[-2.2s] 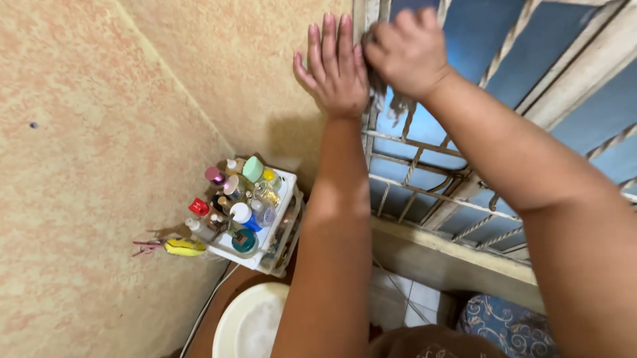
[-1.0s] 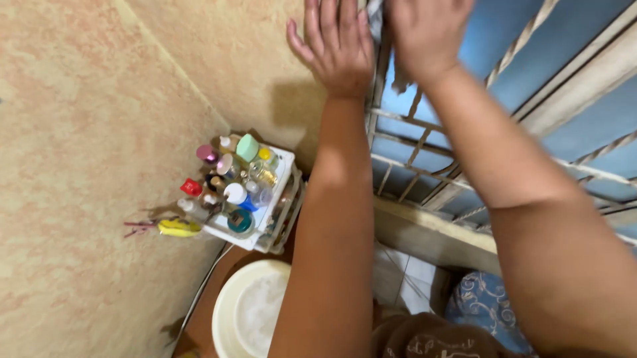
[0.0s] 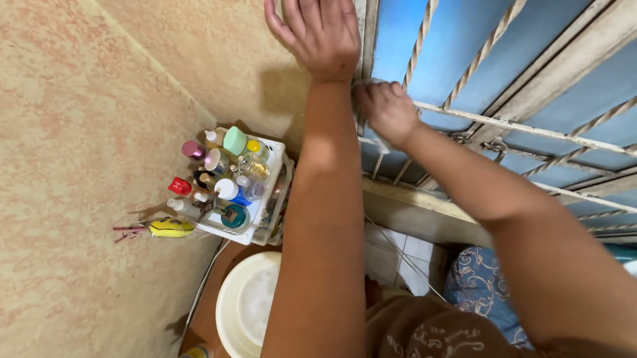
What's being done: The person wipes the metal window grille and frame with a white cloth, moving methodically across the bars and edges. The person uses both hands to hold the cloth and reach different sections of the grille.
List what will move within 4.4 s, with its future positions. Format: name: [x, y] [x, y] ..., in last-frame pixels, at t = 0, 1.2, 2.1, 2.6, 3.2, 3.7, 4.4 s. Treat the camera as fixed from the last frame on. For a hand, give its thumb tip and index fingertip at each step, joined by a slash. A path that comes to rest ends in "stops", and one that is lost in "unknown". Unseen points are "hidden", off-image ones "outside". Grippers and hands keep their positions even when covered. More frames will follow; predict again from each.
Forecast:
white cleaning cloth: [366, 99] [439, 119] [420, 121] [411, 117] [368, 108] [375, 106] [454, 138]
left hand: outside outside [349, 3]/outside [340, 1]/outside outside [348, 5]/[331, 1] [344, 10]/outside
right hand: [370, 104]/[364, 92] [436, 118]/[435, 107] [432, 122]/[429, 114] [417, 107]/[416, 110] [377, 100]/[378, 107] [377, 106]/[376, 107] [469, 131]/[460, 123]

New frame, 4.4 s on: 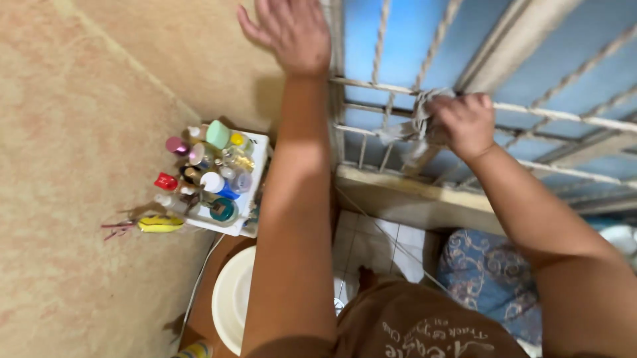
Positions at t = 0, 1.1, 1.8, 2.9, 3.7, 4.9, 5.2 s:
white cleaning cloth: [424, 119] [431, 124] [431, 125] [404, 106] [420, 77] [456, 165] [511, 159]
left hand: [309, 1]/outside [382, 78]/[370, 88] [383, 79]/[370, 86] [386, 79]/[371, 86] [383, 81]/[370, 88] [443, 155]/[441, 140] [490, 144]/[484, 137]
right hand: [437, 111]/[429, 104] [442, 104]/[440, 104] [439, 106]/[437, 98] [420, 100]/[423, 97] [423, 75]/[440, 70] [522, 203]/[524, 170] [503, 180]/[539, 147]

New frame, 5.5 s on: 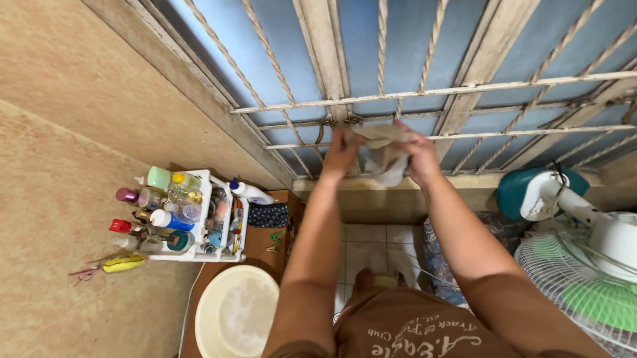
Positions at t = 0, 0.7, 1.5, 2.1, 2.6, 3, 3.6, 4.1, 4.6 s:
white cleaning cloth: [382, 149] [332, 99] [337, 106] [351, 104] [366, 99] [371, 108] [373, 115] [385, 117] [444, 89]
left hand: [357, 135]/[349, 126] [291, 94]/[287, 96] [291, 86]/[284, 100] [327, 101]/[322, 94] [326, 101]/[320, 96] [361, 97]/[362, 88] [367, 99]/[364, 93] [364, 95]/[359, 91] [363, 91]/[359, 93]
right hand: [393, 140]/[394, 128] [304, 104]/[297, 100] [311, 109]/[309, 106] [359, 102]/[356, 95] [371, 101]/[371, 94] [381, 98]/[384, 86] [388, 99]/[392, 87] [403, 103]/[410, 96] [446, 88]/[452, 79]

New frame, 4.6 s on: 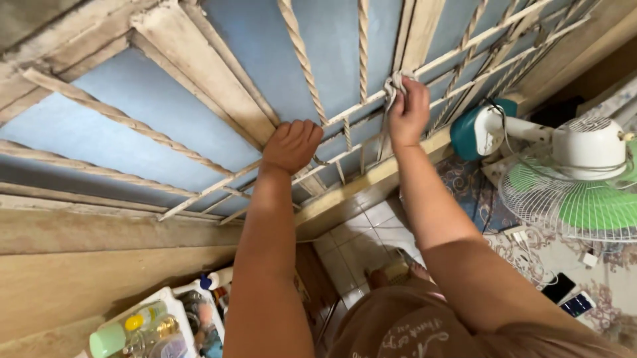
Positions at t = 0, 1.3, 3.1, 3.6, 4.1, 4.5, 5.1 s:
white cleaning cloth: [396, 89] [362, 40] [368, 20] [350, 14] [348, 0] [362, 85] [366, 88]
right hand: [397, 88]/[400, 76] [367, 37]/[386, 17] [366, 18]/outside outside outside [366, 68]/[388, 57] [363, 82]/[386, 71]

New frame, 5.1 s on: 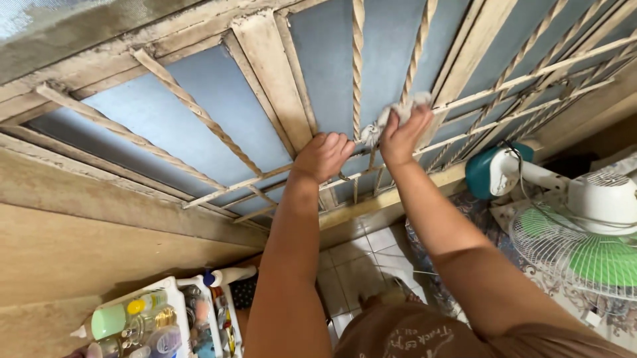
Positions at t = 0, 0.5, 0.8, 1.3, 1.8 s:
white cleaning cloth: [395, 114] [400, 118] [425, 123] [476, 32] [441, 37]
left hand: [348, 150]/[346, 148] [348, 150]/[341, 151] [346, 150]/[340, 148] [337, 143]/[341, 148] [343, 140]/[343, 144]
right hand: [394, 109]/[416, 101] [388, 111]/[408, 107] [438, 109]/[449, 102] [488, 37]/[522, 12] [459, 49]/[491, 24]

